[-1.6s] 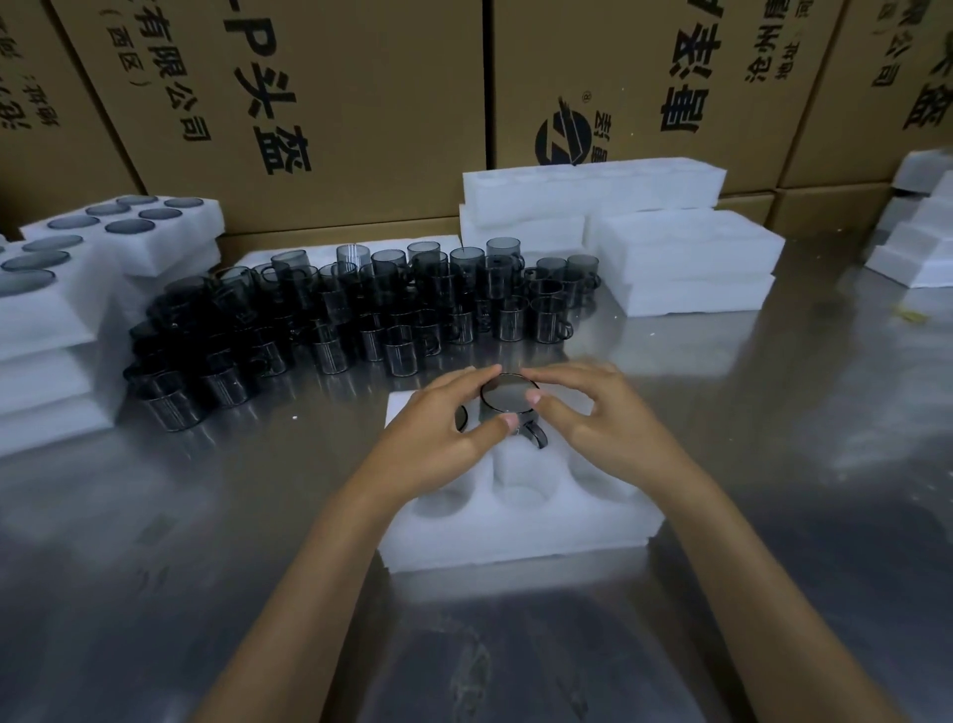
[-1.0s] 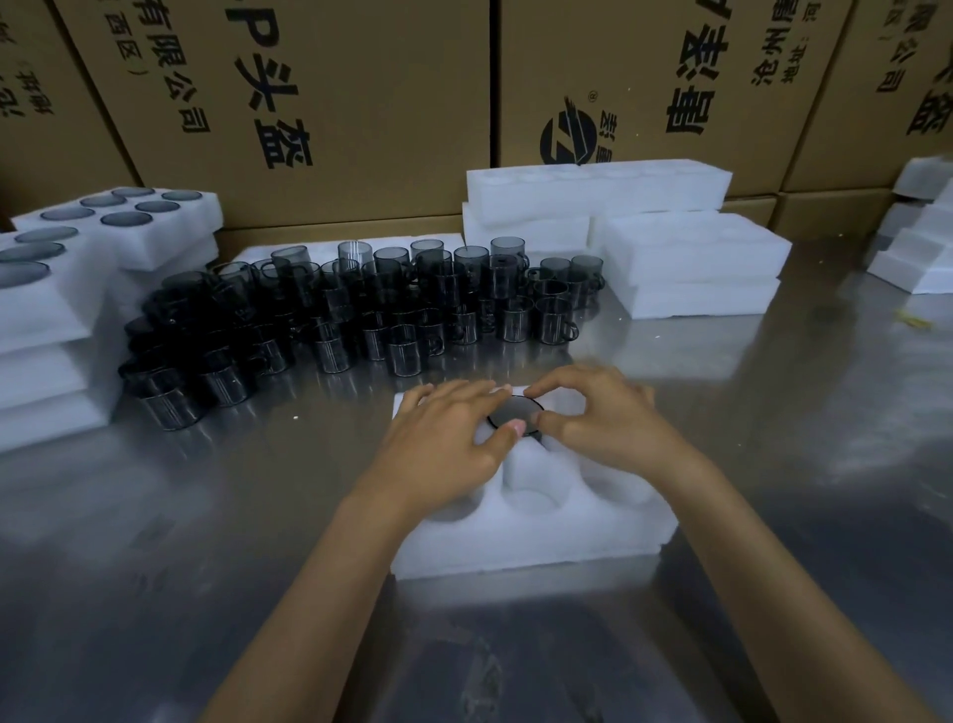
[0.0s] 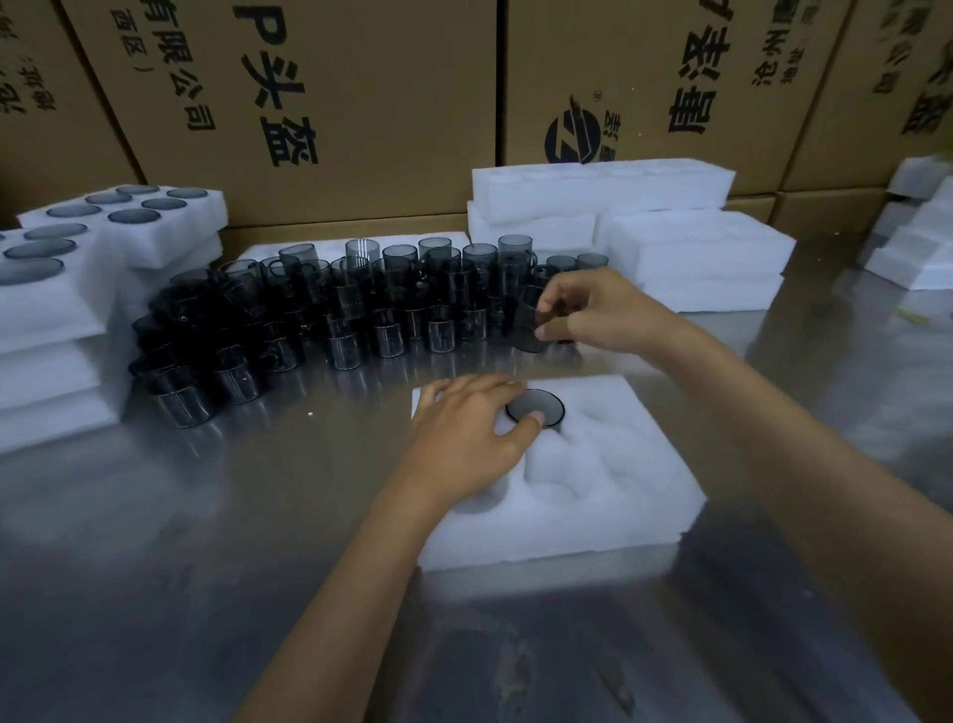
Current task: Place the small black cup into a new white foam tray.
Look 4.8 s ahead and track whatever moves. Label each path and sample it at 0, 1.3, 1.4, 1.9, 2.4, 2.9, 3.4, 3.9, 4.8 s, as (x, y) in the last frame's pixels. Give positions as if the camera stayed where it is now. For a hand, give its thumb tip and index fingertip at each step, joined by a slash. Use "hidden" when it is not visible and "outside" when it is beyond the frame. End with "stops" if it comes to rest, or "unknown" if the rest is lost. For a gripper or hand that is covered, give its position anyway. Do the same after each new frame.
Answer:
white foam tray: (554, 470) (502, 471) (475, 475) stops
small black glass cup: (536, 408) (497, 413) (474, 414) stops
small black glass cup: (532, 321) (566, 409) (541, 409) (538, 402) stops
small black glass cup: hidden hidden hidden (463, 291) (472, 304) (542, 411) (567, 446) (564, 455) (561, 468)
left hand: (537, 405)/(530, 376) (504, 395)/(499, 375) (475, 394)/(476, 375) (451, 395)/(464, 373) (457, 364)/(440, 319) (570, 464)/(549, 358) (578, 482)/(556, 406) (567, 460)/(538, 430) (418, 391)/(420, 382)
right hand: (537, 335)/(544, 325) (558, 417)/(569, 397) (533, 389)/(541, 391) (474, 301)/(461, 264) (486, 319)/(489, 301) (544, 438)/(544, 355) (584, 471)/(554, 399) (571, 434)/(547, 411) (565, 331)/(578, 326)

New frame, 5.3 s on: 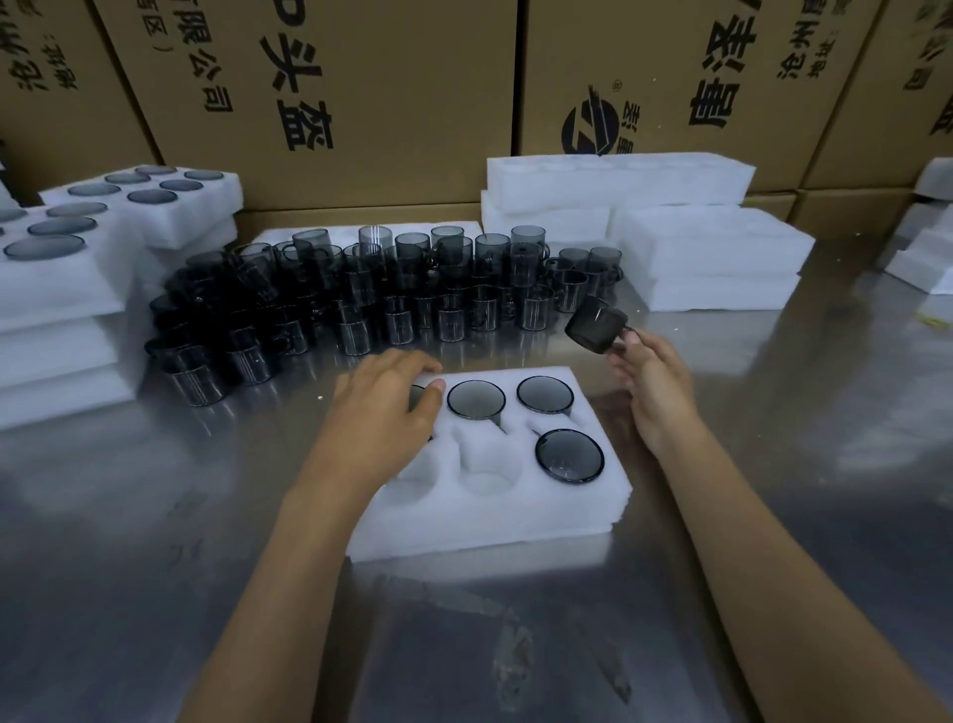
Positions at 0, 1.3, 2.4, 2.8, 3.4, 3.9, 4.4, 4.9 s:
small black glass cup: (596, 325) (490, 452) (481, 461) stops
small black glass cup: hidden hidden (358, 281) (356, 277) (413, 422) (397, 456) (401, 472) (402, 472)
left hand: (436, 378)/(441, 365) (506, 440)/(496, 413) (346, 287)/(345, 251) (360, 288)/(358, 287) (425, 448)/(427, 349) (372, 430)/(387, 373) (375, 455)/(371, 391) (211, 405)/(183, 374)
right hand: (628, 340)/(623, 333) (504, 417)/(491, 411) (592, 363)/(581, 369) (592, 370)/(581, 374) (435, 424)/(428, 361) (402, 470)/(397, 408) (402, 496)/(403, 452) (592, 344)/(577, 334)

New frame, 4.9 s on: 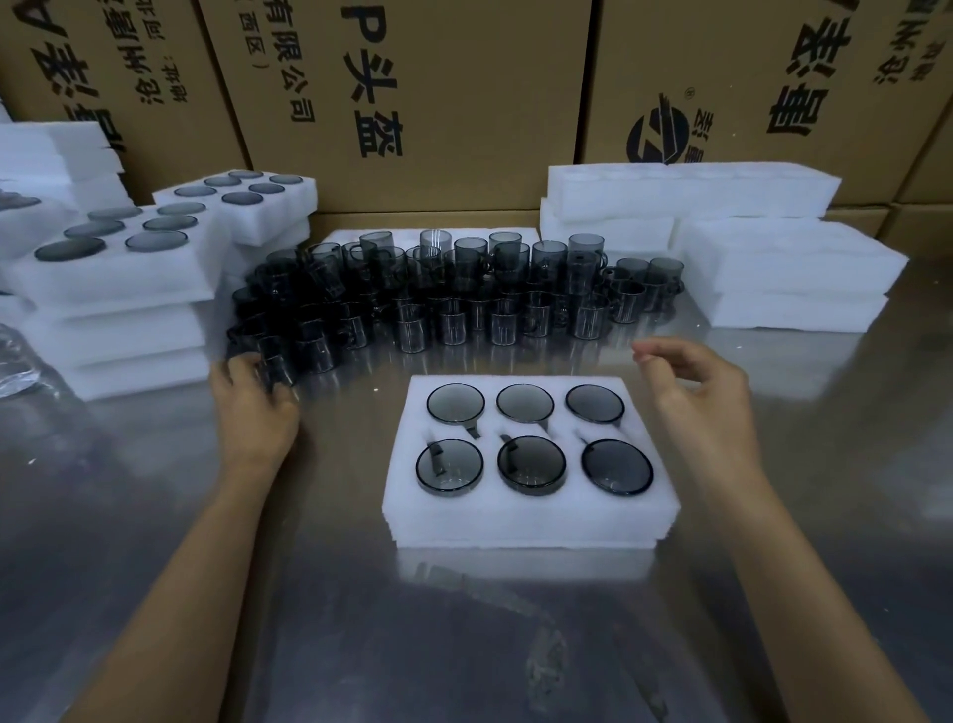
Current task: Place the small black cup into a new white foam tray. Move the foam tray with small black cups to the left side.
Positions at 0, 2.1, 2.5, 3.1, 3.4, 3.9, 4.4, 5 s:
white foam tray: (529, 459) (89, 462) (93, 464) (154, 446) stops
small black glass cup: (456, 402) (120, 376) (145, 375) stops
small black glass cup: (524, 402) (126, 394) (140, 408) (145, 415) stops
small black glass cup: (594, 402) (143, 421) (139, 452) (143, 462) stops
small black glass cup: (616, 467) outside (3, 496) (28, 498) hidden hidden hidden hidden
small black glass cup: (532, 464) outside (17, 440) (35, 441) hidden hidden hidden hidden
small black glass cup: (448, 467) (24, 416) (50, 401) (74, 398) stops
white foam tray: (791, 256) (791, 256) (791, 256) (791, 256) (791, 256) (810, 268) (623, 408) (610, 470)
small black glass cup: (274, 368) (295, 382) stops
right hand: (648, 356)/(632, 345) (127, 425)/(201, 431) (131, 453)/(209, 457) (512, 310)/(491, 309) (717, 303)/(735, 282) (766, 273)/(762, 248) (609, 424)/(573, 405) (569, 287)/(572, 261)

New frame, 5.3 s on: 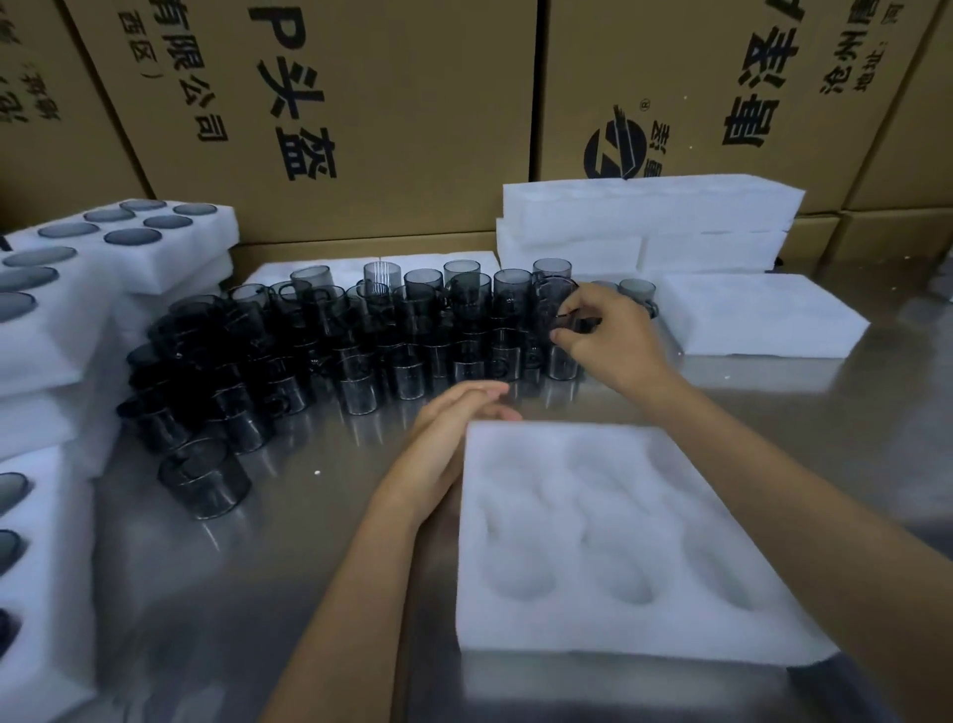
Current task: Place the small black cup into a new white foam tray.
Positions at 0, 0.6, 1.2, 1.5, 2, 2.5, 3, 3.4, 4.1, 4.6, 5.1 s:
white foam tray: (618, 537) (601, 546) stops
small black glass cup: (558, 310) (573, 448) (546, 477) (536, 492) (532, 509) (537, 533) (519, 552) stops
small black glass cup: hidden hidden (486, 383) (486, 383) (486, 383) (486, 383) (486, 383) (470, 383) (635, 415) (626, 475) (613, 486)
left hand: (497, 393)/(514, 387) (512, 413)/(496, 390) (541, 498)/(502, 460) (552, 505)/(503, 402) (530, 476)/(494, 391) (514, 474)/(498, 408) (460, 437)/(470, 427) (438, 432)/(459, 432) (592, 432)/(571, 325) (618, 495)/(598, 415) (598, 474)/(579, 425)
right hand: (557, 331)/(559, 319) (557, 470)/(556, 355) (549, 475)/(532, 409) (553, 473)/(520, 406) (542, 484)/(516, 410) (551, 486)/(520, 430) (543, 411)/(518, 370) (488, 385)/(472, 378) (582, 430)/(630, 333) (625, 460)/(604, 428) (620, 481)/(604, 442)

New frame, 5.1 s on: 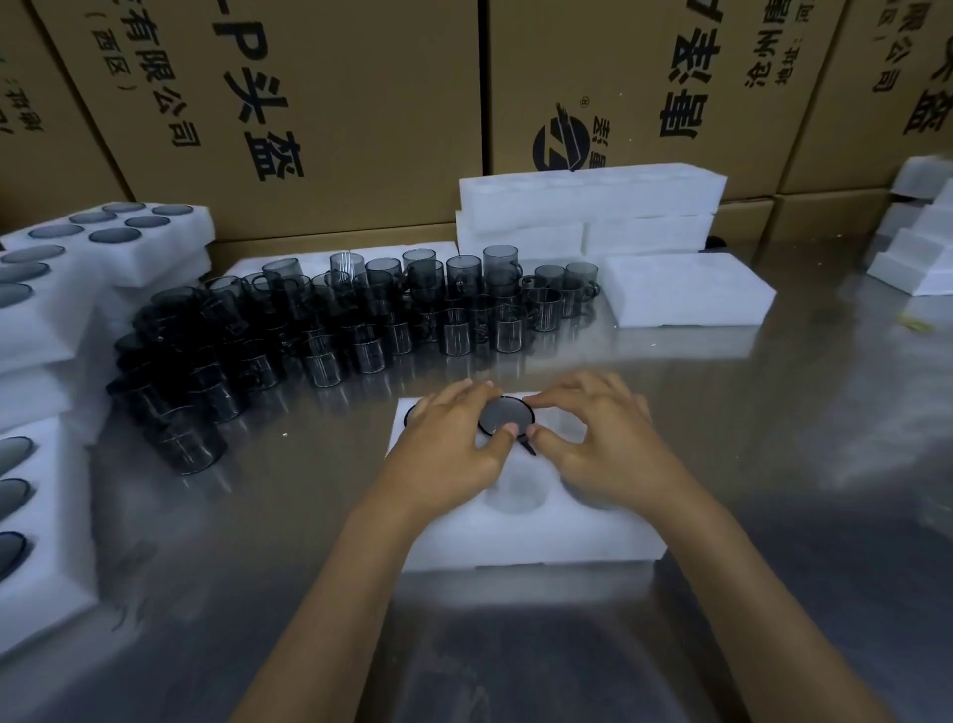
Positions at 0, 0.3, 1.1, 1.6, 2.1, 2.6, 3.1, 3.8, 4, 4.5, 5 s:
white foam tray: (524, 484) (524, 484) (466, 485) (456, 489) stops
small black glass cup: (506, 417) (504, 418) (448, 421) stops
small black glass cup: (189, 440) (189, 440) (178, 437) (354, 356) (492, 375) (515, 396) (520, 402) (517, 415) stops
small black glass cup: (323, 362) (323, 362) (323, 362) (323, 362) (323, 362) (323, 362) (323, 362) (323, 362) (323, 362) (326, 362) (384, 334)
left hand: (511, 417)/(502, 382) (511, 419)/(504, 379) (209, 446)/(184, 441) (357, 378)/(316, 312) (471, 390)/(462, 321) (529, 417)/(507, 356) (529, 415)/(505, 370) (489, 422)/(507, 418) (490, 422)/(514, 418) (331, 367)/(324, 359) (385, 362)/(381, 352)
right hand: (529, 422)/(521, 394) (529, 423)/(518, 399) (541, 418)/(535, 389) (535, 397)/(538, 351) (555, 373)/(533, 377) (539, 438)/(545, 433) (543, 403)/(529, 365) (558, 410)/(534, 422) (562, 403)/(538, 413) (587, 383)/(575, 388) (576, 379)/(563, 369)

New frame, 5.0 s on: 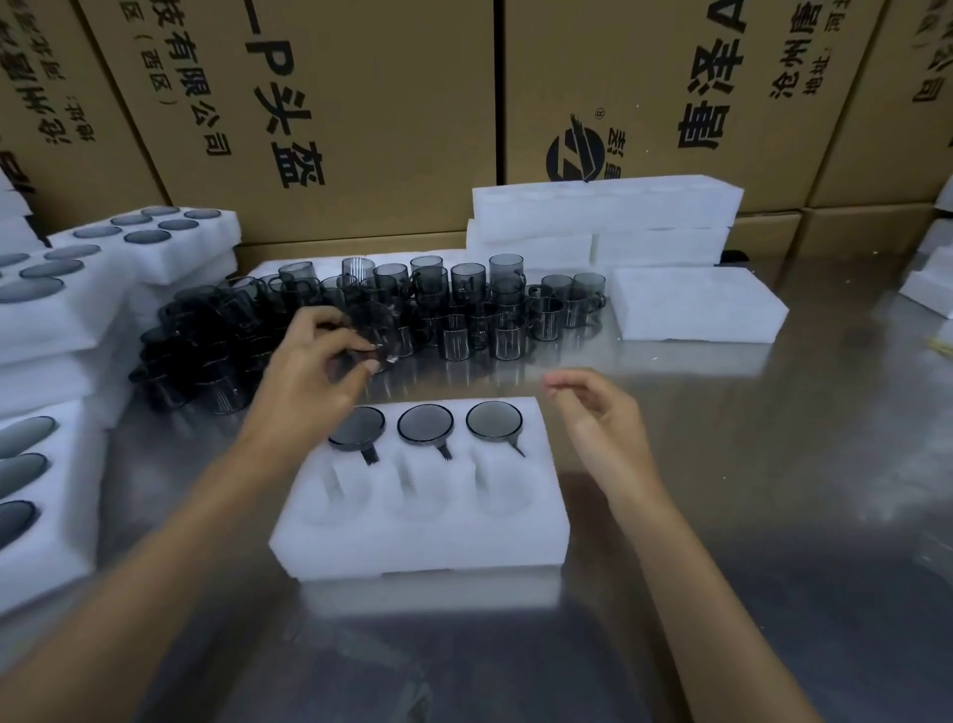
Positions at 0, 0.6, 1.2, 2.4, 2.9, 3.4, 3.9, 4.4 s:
small black glass cup: (374, 337) (481, 449) (499, 475) stops
small black glass cup: (367, 352) (367, 352) (367, 352) (367, 354) (382, 364) (412, 455) (422, 474) (426, 488)
left hand: (372, 364)/(369, 354) (498, 499)/(489, 395) (494, 500)/(490, 423) (381, 370)/(378, 363) (402, 391)/(383, 352) (415, 498)/(412, 413) (419, 524)/(412, 454) (411, 499)/(413, 442)
right hand: (555, 389)/(543, 379) (504, 420)/(478, 411) (501, 434)/(501, 414) (566, 409)/(561, 400) (569, 410)/(559, 393) (430, 440)/(408, 410) (442, 452)/(417, 450) (437, 471)/(425, 463)

